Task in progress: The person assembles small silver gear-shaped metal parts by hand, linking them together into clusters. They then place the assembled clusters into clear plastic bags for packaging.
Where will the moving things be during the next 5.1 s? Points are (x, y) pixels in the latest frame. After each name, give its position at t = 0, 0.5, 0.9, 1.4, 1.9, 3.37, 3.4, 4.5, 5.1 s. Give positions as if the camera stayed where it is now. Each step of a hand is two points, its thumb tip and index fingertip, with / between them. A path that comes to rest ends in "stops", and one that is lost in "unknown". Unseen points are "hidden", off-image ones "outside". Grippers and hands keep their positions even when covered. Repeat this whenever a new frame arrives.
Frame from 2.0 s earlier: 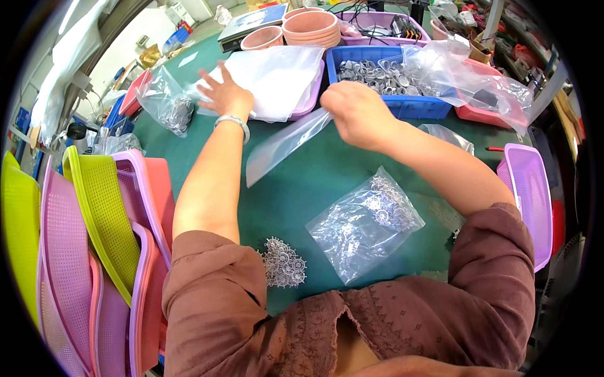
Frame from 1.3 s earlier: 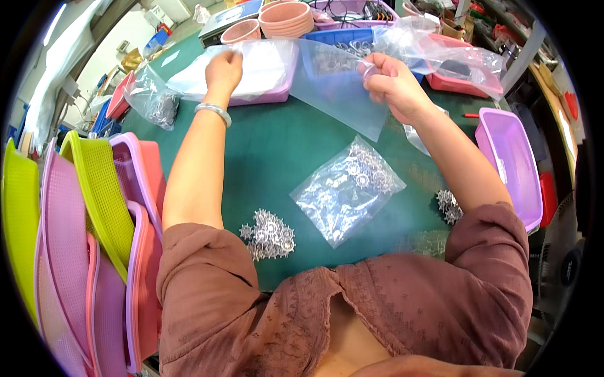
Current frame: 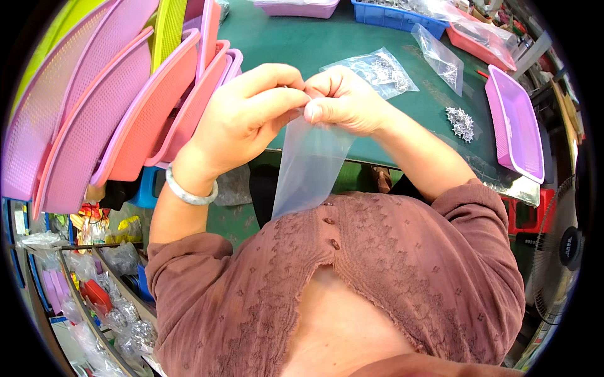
clear plastic bag: (310, 160) (283, 156) (275, 123) (282, 140) (294, 169) (282, 128) (284, 127) (274, 121) (245, 117)
large cluster of silver gears: (292, 98) (292, 98) (292, 98) (292, 98) (292, 98) (303, 59) (302, 58) (278, 120) (247, 129)
left hand: (293, 111)/(304, 96) (249, 133)/(256, 112) (204, 110)/(205, 116) (235, 158)/(232, 155) (276, 174)/(282, 156) (283, 100)/(288, 98) (285, 99)/(291, 97) (264, 94)/(271, 89) (219, 112)/(223, 104)
right hand: (299, 113)/(320, 118) (278, 143)/(286, 137) (321, 87)/(282, 101) (325, 130)/(322, 129) (286, 175)/(309, 160) (293, 47)/(296, 47) (292, 44)/(295, 44) (270, 53)/(262, 72) (270, 116)/(272, 84)

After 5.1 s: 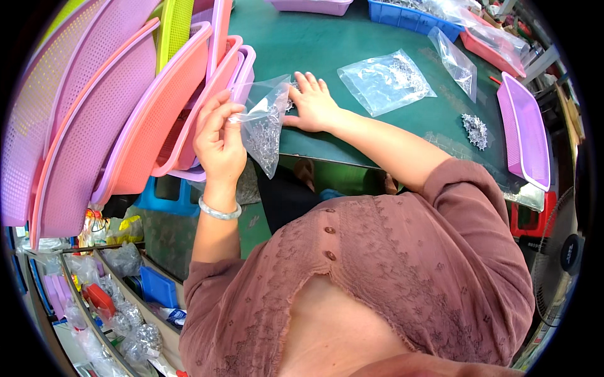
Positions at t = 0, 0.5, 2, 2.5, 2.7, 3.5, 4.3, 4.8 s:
clear plastic bag: (263, 123) (265, 109) (289, 101) (289, 85) (305, 68) (399, 30) (399, 38) (399, 38)
large cluster of silver gears: (265, 135) (271, 128) (290, 114) (291, 107) (308, 94) (396, 37) (394, 43) (394, 43)
left hand: (234, 115)/(239, 107) (230, 101)/(236, 91) (269, 77)/(274, 70) (268, 59)/(275, 54) (272, 44)/(284, 38) (394, 21)/(403, 20) outside outside
right hand: (283, 119)/(285, 84) (286, 105)/(285, 94) (267, 17)/(259, 41) (333, 67)/(332, 79) (380, 111)/(379, 116) (428, 129)/(426, 130) (357, 24)/(352, 22) (356, 7)/(351, 7)

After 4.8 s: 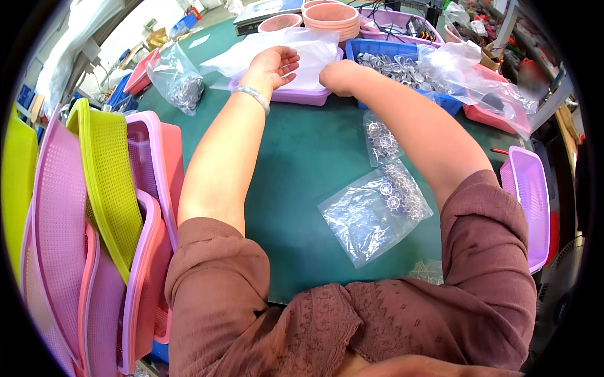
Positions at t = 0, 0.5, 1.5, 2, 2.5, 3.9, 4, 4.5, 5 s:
clear plastic bag: hidden (295, 63) (286, 68) (295, 63) (390, 119) (444, 243) (447, 246) (450, 259) (447, 260)
small cluster of silver gears: (472, 240) (472, 240) (472, 240) (472, 240) (472, 240) (477, 213) (480, 212) (499, 247) (484, 241)
left hand: (289, 48)/(295, 52) (300, 73)/(293, 71) (273, 71)/(276, 67) (266, 52)/(261, 60) (341, 101)/(339, 104) (451, 221)/(451, 226) (457, 230)/(454, 232) (466, 221)/(455, 238) (464, 233)/(460, 232)
right hand: (339, 86)/(333, 86) (343, 88)/(337, 83) (291, 100)/(298, 94) (325, 47)/(323, 48) (453, 96)/(446, 88) (473, 210)/(473, 202) (481, 202)/(478, 196) (511, 226)/(502, 222) (497, 221)/(487, 218)

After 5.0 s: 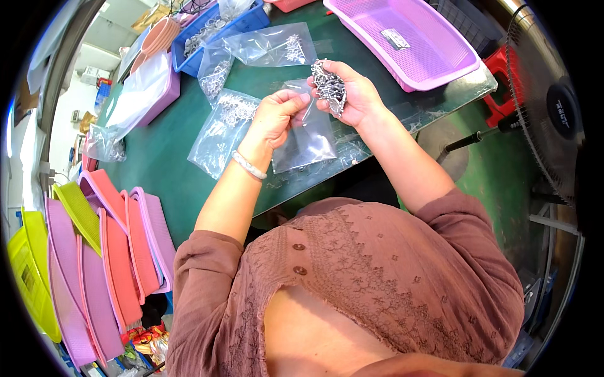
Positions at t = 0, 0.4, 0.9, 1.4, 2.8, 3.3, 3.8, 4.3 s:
clear plastic bag: (304, 130) (275, 136) (295, 138) (299, 142) (208, 179) (184, 197) (191, 190) (189, 181)
small cluster of silver gears: (328, 88) (304, 108) (325, 93) (340, 102) (218, 185) (194, 208) (197, 205) (196, 195)
left hand: (306, 97)/(301, 99) (263, 80)/(277, 108) (302, 115)/(292, 110) (332, 113)/(324, 118) (146, 179)/(156, 193) (145, 212)/(152, 215) (151, 195)/(158, 201) (153, 175)/(159, 181)
right hand: (327, 61)/(318, 68) (301, 85)/(295, 90) (326, 68)/(315, 74) (341, 75)/(332, 81) (318, 6)/(316, 3) (324, 19)/(325, 15) outside outside

